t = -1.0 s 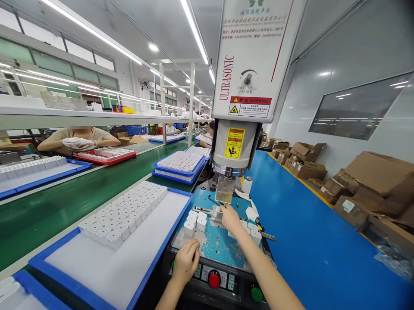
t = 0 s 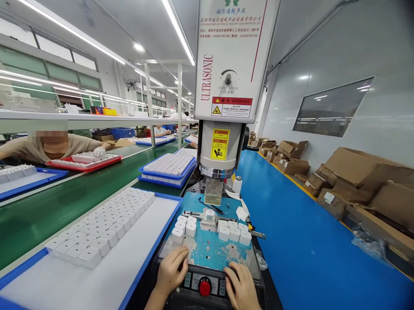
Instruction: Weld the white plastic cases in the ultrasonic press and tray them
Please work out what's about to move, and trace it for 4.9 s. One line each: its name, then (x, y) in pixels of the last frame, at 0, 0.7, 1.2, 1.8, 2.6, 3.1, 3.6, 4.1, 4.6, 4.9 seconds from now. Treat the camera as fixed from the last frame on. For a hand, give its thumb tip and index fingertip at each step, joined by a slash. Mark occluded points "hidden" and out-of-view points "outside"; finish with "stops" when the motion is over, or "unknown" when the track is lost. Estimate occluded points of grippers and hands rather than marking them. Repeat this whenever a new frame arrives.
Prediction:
white plastic case: (209, 214) (209, 214) (209, 214) (211, 213) (190, 233) stops
white plastic case: (245, 237) (244, 237) (245, 239) (246, 237) (244, 236) (217, 214) (208, 215) stops
left hand: (184, 259)/(190, 251) (196, 250)/(201, 249) (213, 215)/(206, 216) (216, 213)/(207, 210) (190, 239)/(187, 230) (187, 250)/(189, 252) (186, 251)/(190, 248) (185, 251)/(189, 249) (183, 259)/(189, 256) (183, 259)/(189, 255)
right hand: (231, 281)/(226, 272) (248, 239)/(245, 237) (248, 241)/(246, 237) (250, 242)/(248, 238) (249, 242)/(248, 237) (221, 214)/(218, 212) (214, 214)/(211, 216) (215, 215)/(212, 217) (229, 277)/(225, 269) (231, 272)/(229, 264)

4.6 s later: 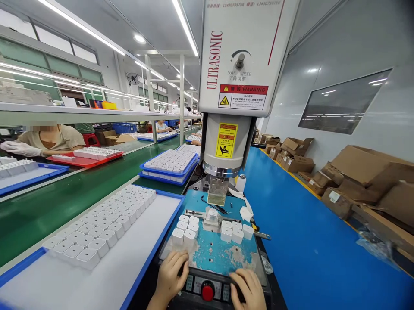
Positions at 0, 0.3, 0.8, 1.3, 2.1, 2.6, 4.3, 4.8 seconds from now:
white plastic case: (212, 215) (212, 215) (212, 215) (212, 215) (206, 224) (203, 228) stops
white plastic case: (237, 235) (237, 235) (236, 235) (241, 238) (240, 237) (226, 215) (212, 214) (213, 214)
left hand: (184, 262)/(190, 259) (183, 262)/(190, 258) (194, 260)/(199, 259) (214, 217)/(208, 215) (209, 226)/(203, 217) (177, 257)/(179, 254) (174, 257)/(179, 255) (178, 258)/(181, 257)
right hand: (232, 282)/(228, 273) (235, 276)/(232, 268) (241, 238)/(236, 233) (249, 242)/(244, 237) (248, 241)/(244, 236) (232, 219)/(226, 216) (237, 271)/(234, 265) (248, 233)/(247, 229)

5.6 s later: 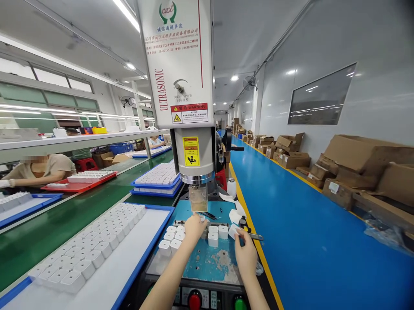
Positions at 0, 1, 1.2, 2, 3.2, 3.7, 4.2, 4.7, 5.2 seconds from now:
white plastic case: (190, 237) (190, 237) (190, 237) (190, 237) (190, 237) (190, 237) (190, 237) (188, 249) (189, 250)
white plastic case: (203, 220) (188, 236) stops
white plastic case: (234, 231) (218, 222) (206, 220) (198, 222) hidden (200, 220) (193, 214) (192, 232) (192, 232)
white plastic case: (223, 231) hidden hidden hidden (222, 232) (226, 228) (227, 228) (226, 226) (205, 221)
left hand: (205, 217)/(197, 216) (189, 245)/(186, 232) (173, 260)/(175, 254) (161, 272)/(166, 273) (161, 268)/(162, 278) (195, 223)/(193, 226) (197, 213)/(192, 214) (190, 251)/(185, 245) (183, 256)/(182, 243)
right hand: (236, 234)/(236, 231) (222, 225)/(220, 222) (210, 221)/(207, 219) (203, 221)/(201, 222) (225, 233)/(223, 231) (229, 230)/(226, 228) (230, 230)/(227, 228) (229, 230)/(227, 227) (208, 220)/(204, 218)

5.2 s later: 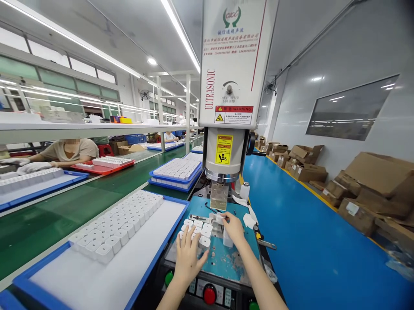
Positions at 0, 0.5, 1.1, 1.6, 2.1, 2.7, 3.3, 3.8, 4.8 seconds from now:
white plastic case: (221, 219) (214, 217) (214, 220) hidden hidden (217, 215) (194, 240) (179, 246) (179, 243)
white plastic case: (228, 239) (228, 239) (228, 239) (227, 238) (230, 237) (232, 234) (231, 234) (224, 218) (215, 219)
left hand: (201, 248)/(200, 236) (183, 257)/(186, 258) (182, 257)/(186, 261) (184, 258)/(187, 264) (205, 226)/(203, 222) (219, 212)/(212, 213) (197, 241)/(192, 230) (183, 250)/(177, 242) (173, 260)/(176, 261)
right hand: (224, 218)/(220, 216) (219, 218)/(216, 220) (228, 281)/(221, 274) (232, 238)/(229, 236) (238, 239)/(235, 238) (241, 237)/(237, 235) (240, 238)/(238, 236) (227, 218)/(223, 218) (234, 285)/(232, 278)

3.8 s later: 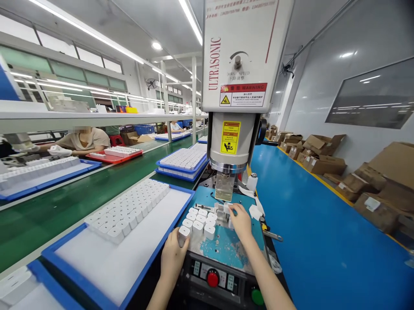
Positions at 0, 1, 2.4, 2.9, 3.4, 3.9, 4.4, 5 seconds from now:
white plastic case: (228, 209) (220, 210) (220, 210) (220, 207) (220, 204) (200, 228) (196, 236) (196, 236)
white plastic case: (233, 220) (233, 220) (231, 221) (233, 221) (236, 219) (231, 212) (219, 209) (218, 208)
left hand: (187, 237)/(181, 230) (178, 246)/(181, 247) (188, 242)/(191, 240) (225, 211)/(219, 207) (224, 205)/(218, 202) (205, 229)/(200, 220) (196, 239)/(194, 228) (187, 246)/(187, 235)
right hand: (231, 210)/(228, 209) (237, 273)/(235, 266) (237, 220)/(231, 215) (238, 222)/(232, 220) (240, 220)/(235, 218) (235, 213)/(230, 211) (223, 209)/(219, 209) (224, 210)/(222, 207)

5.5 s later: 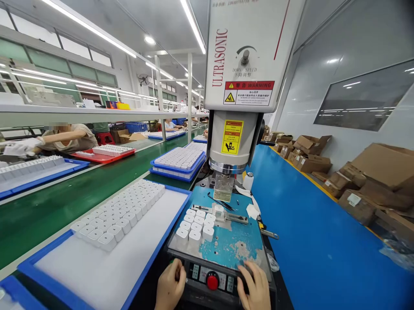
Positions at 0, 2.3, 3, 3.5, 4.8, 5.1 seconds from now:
bunch of white plastic cases: (197, 226) (197, 226) (200, 230) (199, 229) (187, 226) (80, 291)
left hand: (181, 269)/(181, 276) (207, 210)/(206, 217) (192, 253)/(205, 213) (185, 254)/(205, 216) (173, 247)/(192, 216) outside/(99, 257)
right hand: (239, 278)/(237, 268) (203, 244)/(214, 241) (204, 247)/(212, 217) (203, 250)/(205, 213) (192, 243)/(188, 213) outside/(84, 260)

